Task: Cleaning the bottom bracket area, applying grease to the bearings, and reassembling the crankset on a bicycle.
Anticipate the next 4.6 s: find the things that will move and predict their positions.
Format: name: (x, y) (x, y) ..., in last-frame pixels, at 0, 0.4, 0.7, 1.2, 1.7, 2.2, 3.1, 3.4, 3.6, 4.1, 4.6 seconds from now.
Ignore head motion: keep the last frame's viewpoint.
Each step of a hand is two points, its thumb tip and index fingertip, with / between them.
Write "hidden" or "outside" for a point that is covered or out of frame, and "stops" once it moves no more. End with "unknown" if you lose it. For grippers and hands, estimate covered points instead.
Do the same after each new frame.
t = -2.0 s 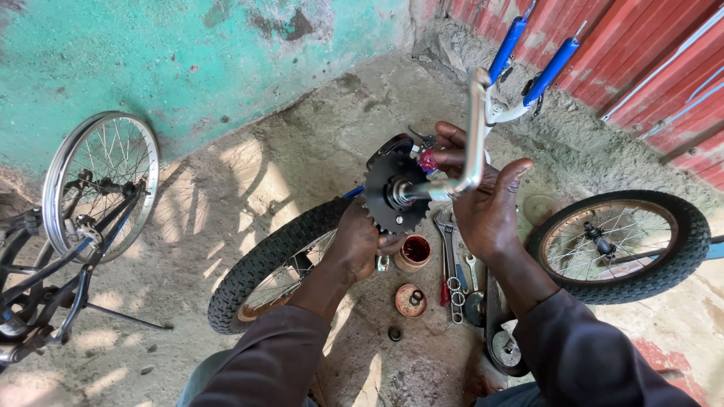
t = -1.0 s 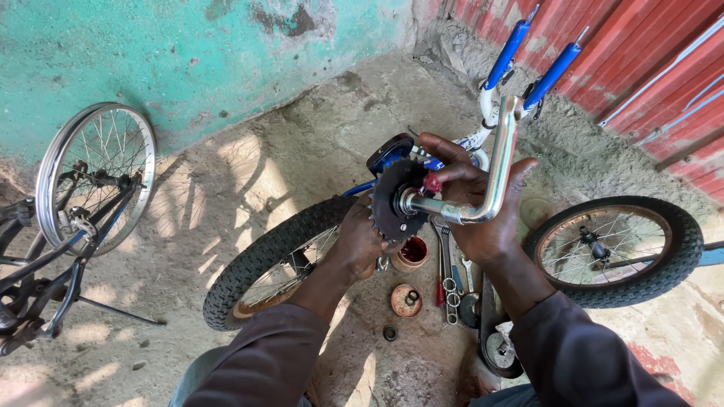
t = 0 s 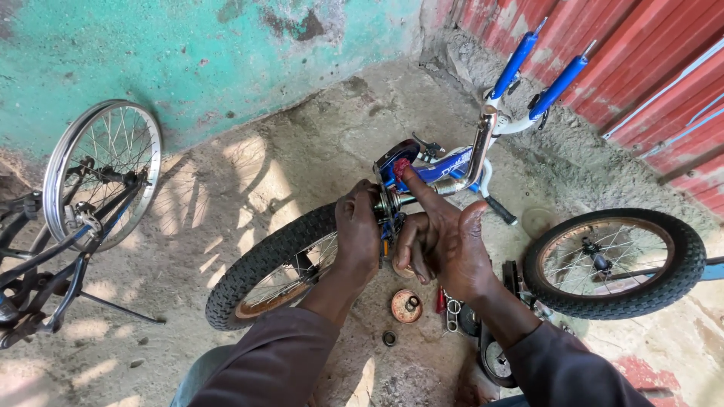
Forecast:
chrome one-piece crank with black chainring: (405, 198) (401, 198) (402, 193) (403, 188) (401, 186) (394, 181) (386, 173) (389, 174) (386, 172) (385, 176) (382, 176)
left hand: (364, 189)/(364, 188) (363, 188)/(362, 187) (361, 185)/(365, 184) (365, 177)/(367, 191) (369, 182)/(367, 195) (366, 183)/(367, 200) (364, 184)/(362, 204) (366, 190)/(364, 205) (361, 189)/(365, 202) (358, 184)/(379, 203) (369, 188)/(378, 203)
right hand: (495, 206)/(402, 172) (481, 214)/(398, 175) (461, 228)/(395, 179) (442, 246)/(397, 186) (428, 260)/(396, 186) (418, 263)/(401, 189) (406, 257)/(399, 193) (403, 252)/(403, 186) (405, 253)/(403, 188) (393, 256)/(392, 190) (408, 252)/(404, 185)

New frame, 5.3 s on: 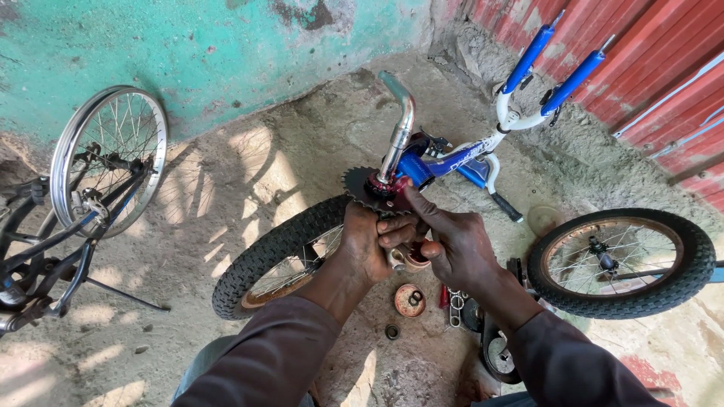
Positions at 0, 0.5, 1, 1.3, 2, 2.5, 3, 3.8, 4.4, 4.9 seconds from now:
chrome one-piece crank with black chainring: (388, 170) (397, 175) (392, 170) (362, 160) (370, 164) (374, 165) (399, 168) (410, 178) (405, 175) (404, 176)
left hand: (385, 189)/(392, 200) (390, 195)/(391, 206) (384, 189)/(395, 190) (355, 179)/(378, 187) (357, 187)/(380, 181) (361, 183)/(384, 182) (382, 183)/(394, 191) (386, 176)/(392, 193) (381, 177)/(384, 193) (380, 178)/(382, 193)
right hand: (419, 256)/(401, 183) (442, 243)/(413, 186) (450, 238)/(438, 243) (459, 205)/(456, 193) (431, 218)/(436, 195) (434, 217)/(441, 205) (438, 208)/(450, 197) (413, 205)/(425, 192) (427, 209)/(433, 194) (440, 209)/(435, 189)

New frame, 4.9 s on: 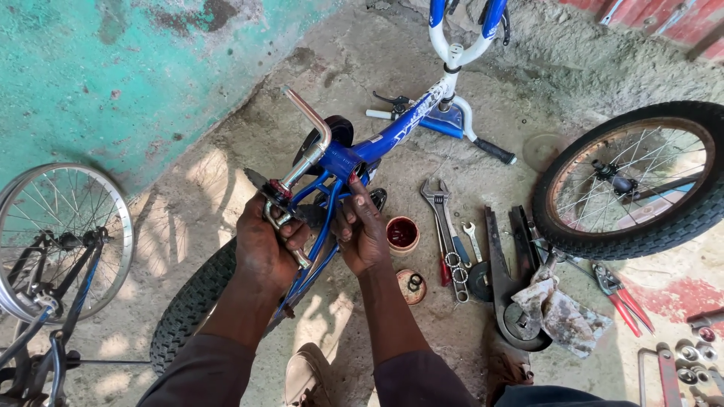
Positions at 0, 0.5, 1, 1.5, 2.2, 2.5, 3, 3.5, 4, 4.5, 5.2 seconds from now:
right hand: (359, 197)/(353, 174) (360, 188)/(359, 173) (371, 177)/(357, 169) (401, 177)/(367, 170) (424, 175)/(375, 164) (426, 180)/(379, 165) (374, 200)/(367, 170) (375, 188)/(360, 165) (378, 202)/(366, 176) (376, 195)/(364, 167) (368, 202)/(364, 179)

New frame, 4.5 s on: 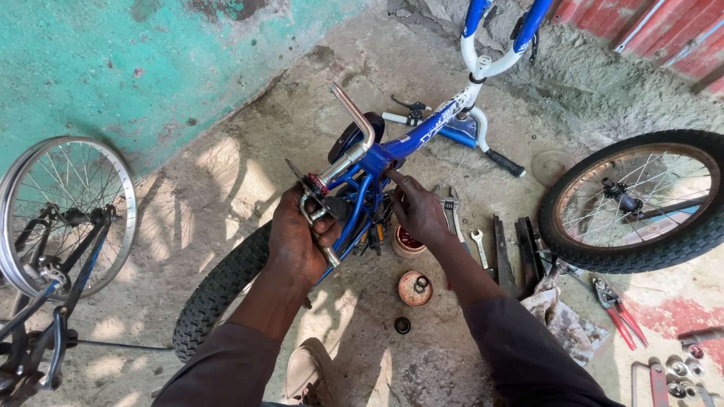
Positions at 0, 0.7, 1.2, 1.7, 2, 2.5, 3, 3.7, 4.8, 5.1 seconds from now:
chrome one-piece crank with black chainring: (326, 176) (330, 176) (331, 176) (331, 177) (332, 178) (330, 178) (337, 177) (334, 180) (329, 176) (373, 213)
left hand: (296, 184)/(302, 203) (296, 185)/(303, 203) (298, 186)/(305, 206) (298, 185)/(305, 207) (300, 186)/(306, 208) (298, 185)/(305, 207) (304, 186)/(310, 210) (301, 186)/(308, 207) (297, 181)/(302, 206) (338, 202)/(342, 225)
right hand: (394, 197)/(386, 168) (388, 203)/(386, 180) (425, 179)/(391, 172) (419, 180)/(390, 171) (422, 178)/(393, 169) (430, 181)/(390, 174) (436, 195)/(385, 175) (437, 197)/(386, 171) (432, 206)/(398, 168) (524, 208)/(495, 192)

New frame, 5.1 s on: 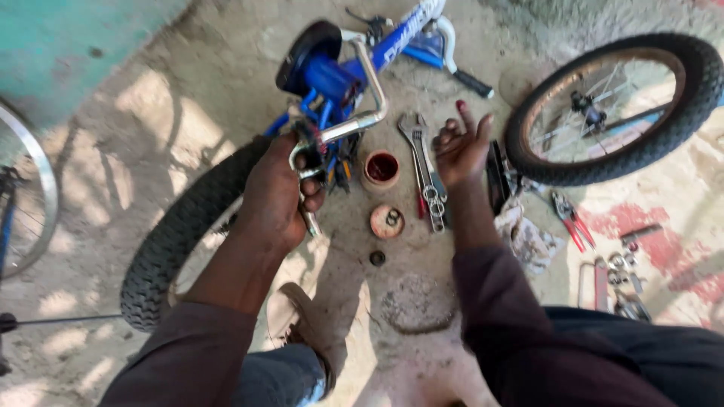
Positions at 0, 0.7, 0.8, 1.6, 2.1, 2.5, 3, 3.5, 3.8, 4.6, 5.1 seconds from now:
chrome one-piece crank with black chainring: (331, 135) (375, 169) (370, 163) (308, 122) (269, 143) (240, 122) (257, 123) (277, 123) (275, 122) (201, 114) (222, 116)
metal caged ball bearing ring: (430, 193) (430, 193) (435, 178) hidden hidden hidden hidden hidden hidden hidden hidden
left hand: (287, 124)/(296, 153) (339, 146)/(343, 177) (336, 144)/(340, 174) (229, 122)/(278, 137) (191, 126)/(238, 175) (194, 129)/(228, 160) (206, 135)/(233, 148) (228, 136)/(268, 130) (224, 134)/(260, 133) (176, 132)/(193, 148) (181, 142)/(209, 148)
right hand: (495, 118)/(465, 104) (421, 192)/(446, 172) (421, 188)/(446, 169) outside (359, 63)/outside (280, 114)/outside (214, 197)/(194, 27) (235, 203)/(204, 25) (230, 190)/(207, 22) (250, 235)/(193, 121) (224, 170)/(151, 99)

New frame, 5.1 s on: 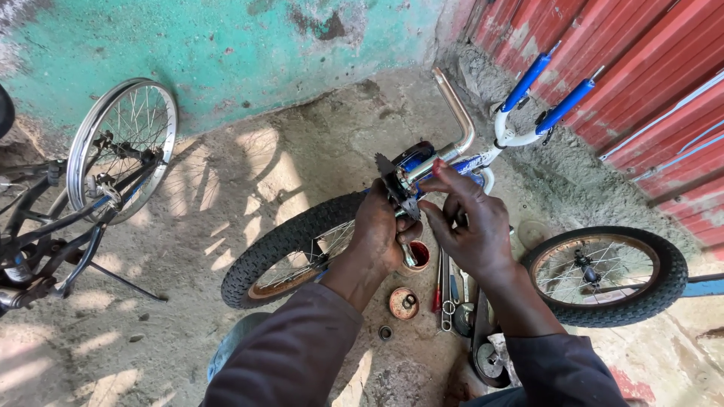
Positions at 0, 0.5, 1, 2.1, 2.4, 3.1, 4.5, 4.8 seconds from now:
chrome one-piece crank with black chainring: (415, 176) (421, 180) (416, 173) (402, 162) (410, 167) stops
metal caged ball bearing ring: (405, 182) (410, 186) (406, 178) (393, 170) (401, 172) stops
left hand: (379, 180)/(401, 188) (395, 183)/(410, 193) (392, 176)/(402, 188) (387, 167)/(398, 175) (389, 170)/(401, 178) (384, 170)/(401, 179) stops
right hand: (426, 200)/(440, 159) (424, 200)/(412, 169) (445, 182)/(479, 141) (469, 178)/(468, 147) (454, 207)/(419, 165) (502, 189)/(409, 171) (419, 239)/(415, 170) (416, 245)/(409, 179)

